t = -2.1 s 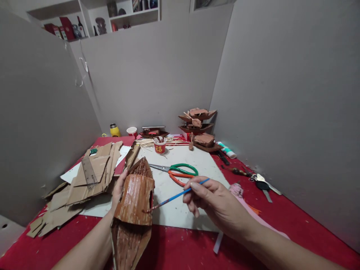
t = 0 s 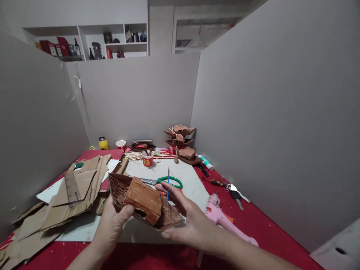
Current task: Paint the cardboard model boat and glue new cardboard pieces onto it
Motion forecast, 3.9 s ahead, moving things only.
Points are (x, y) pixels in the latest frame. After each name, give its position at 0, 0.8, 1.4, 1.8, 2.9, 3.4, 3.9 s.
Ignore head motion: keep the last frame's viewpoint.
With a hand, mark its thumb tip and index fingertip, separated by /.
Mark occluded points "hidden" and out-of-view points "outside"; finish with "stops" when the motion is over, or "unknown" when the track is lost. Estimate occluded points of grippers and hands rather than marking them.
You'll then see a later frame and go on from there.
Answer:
brown cardboard model boat: (145, 202) (147, 204) (151, 199) (150, 195) (143, 216) stops
blue paintbrush: (168, 185) (169, 189) (170, 185) (174, 175) (186, 171) (163, 144) (153, 148)
left hand: (134, 202)/(131, 182) (146, 209)/(144, 192) (128, 193)/(127, 173) (131, 190)/(132, 180) (115, 187)/(114, 203) (119, 189)/(121, 207) (130, 204)/(116, 219)
right hand: (163, 236)/(161, 183) (164, 235)/(160, 186) (170, 226)/(161, 183) (172, 211)/(165, 175) (191, 169)/(186, 169) (164, 139)/(163, 139) (150, 145)/(150, 145)

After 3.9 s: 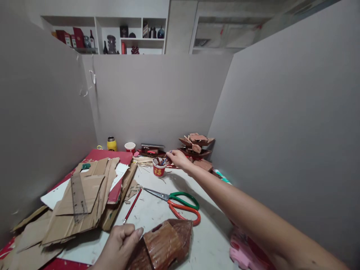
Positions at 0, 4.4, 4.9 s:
left hand: (143, 228)/(125, 243) outside/(47, 258) outside

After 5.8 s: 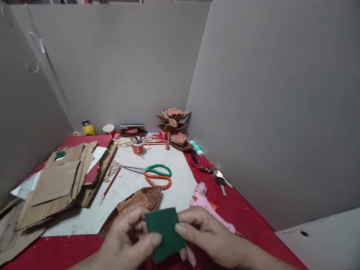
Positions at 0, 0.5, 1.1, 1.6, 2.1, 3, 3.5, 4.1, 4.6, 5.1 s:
brown cardboard model boat: (134, 206) (134, 206) (134, 206) (134, 206) (134, 206) (134, 223) (136, 221) (137, 224) (134, 227) (134, 227)
small cardboard square with green side: (165, 233) (168, 231) (161, 224) (170, 189) (152, 213) (127, 229) (125, 231) (124, 235) (134, 256) (143, 245)
left hand: (160, 232)/(155, 234) (148, 227)/(150, 210) (156, 230)/(159, 233) (124, 179)/(127, 180) (130, 189)/(128, 198) (134, 200)/(134, 208) (134, 204)/(134, 211) (132, 207)/(133, 214) (123, 188)/(126, 192) (13, 219)/(23, 213)
right hand: (174, 227)/(181, 254) (187, 230)/(173, 223) (174, 229)/(164, 212) (180, 194)/(179, 189) (164, 215)/(166, 223) (129, 249)/(131, 262) (134, 242)/(137, 254) (132, 244)/(138, 257) (143, 266)/outside (153, 263)/(159, 256)

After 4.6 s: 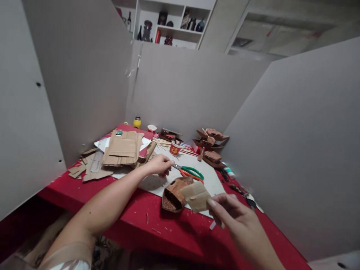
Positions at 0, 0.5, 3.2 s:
small cardboard square with green side: (196, 197) (206, 191) (205, 192)
clear plastic ruler: (97, 162) hidden (82, 170)
left hand: (176, 164)/(173, 169) (117, 149)/(117, 150) (78, 183)/(74, 174)
right hand: (209, 198)/(211, 210) (218, 198)/(216, 202) (217, 198)/(213, 201)

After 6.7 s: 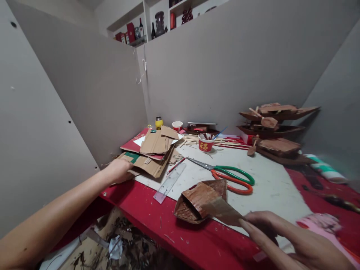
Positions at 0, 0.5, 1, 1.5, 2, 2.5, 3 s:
small cardboard square with green side: (223, 211) (221, 211) (221, 211) (221, 211) (225, 206) (229, 207) (263, 231)
plain cardboard rectangle: hidden (121, 174) (132, 178) (124, 177) (154, 202) (155, 197) (169, 172)
left hand: (131, 172)/(129, 169) (146, 180)/(146, 175) (130, 194)/(137, 190) (112, 182)/(111, 181) (130, 212)/(140, 211) (132, 208)/(141, 206) (156, 175)/(149, 170)

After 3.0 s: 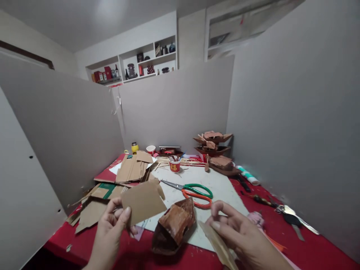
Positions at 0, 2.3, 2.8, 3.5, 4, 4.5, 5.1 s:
small cardboard square with green side: (217, 244) hidden hidden (246, 254) (246, 259) (247, 257) (262, 228)
plain cardboard rectangle: (143, 202) hidden hidden (207, 201) (207, 201) (209, 200) (243, 178)
small cardboard scrap: hidden hidden (141, 145) (159, 204) (136, 191) (136, 192) (141, 196)
left hand: (131, 207)/(124, 203) (144, 151)/(142, 149) (145, 148)/(144, 146) (146, 208)/(158, 203) (126, 197)/(136, 186) (127, 196)/(136, 185) (136, 206)/(143, 191)

